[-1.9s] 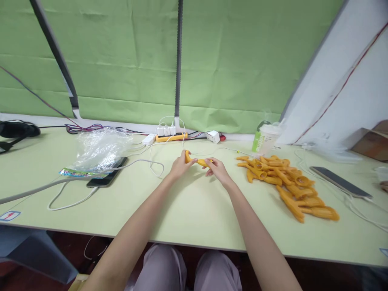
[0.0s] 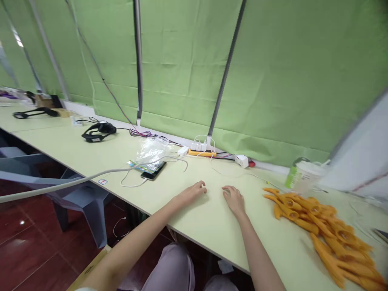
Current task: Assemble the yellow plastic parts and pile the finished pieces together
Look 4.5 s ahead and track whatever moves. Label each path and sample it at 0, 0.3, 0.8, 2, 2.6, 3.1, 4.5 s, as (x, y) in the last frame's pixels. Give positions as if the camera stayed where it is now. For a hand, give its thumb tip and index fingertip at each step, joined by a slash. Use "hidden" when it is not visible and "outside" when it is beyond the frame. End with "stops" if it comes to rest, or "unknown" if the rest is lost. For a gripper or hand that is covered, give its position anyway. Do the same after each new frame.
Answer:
clear plastic bag with printed header: hidden (151, 154) (168, 197) (212, 188) (211, 188) (214, 186) (216, 192)
yellow plastic piece with flared end: hidden hidden hidden hidden hidden (260, 193) (220, 184)
left hand: (199, 191)/(203, 190) (156, 166)/(154, 159) (143, 204)/(152, 199) (206, 178)/(203, 171) (202, 177)/(196, 171) (202, 180)/(200, 174) (211, 181)/(204, 167)
right hand: (225, 192)/(222, 189) (224, 191)/(221, 188) (224, 192)/(220, 188) (293, 205)/(283, 197) (297, 206)/(289, 202) (273, 193)/(273, 189) (226, 192)/(226, 187)

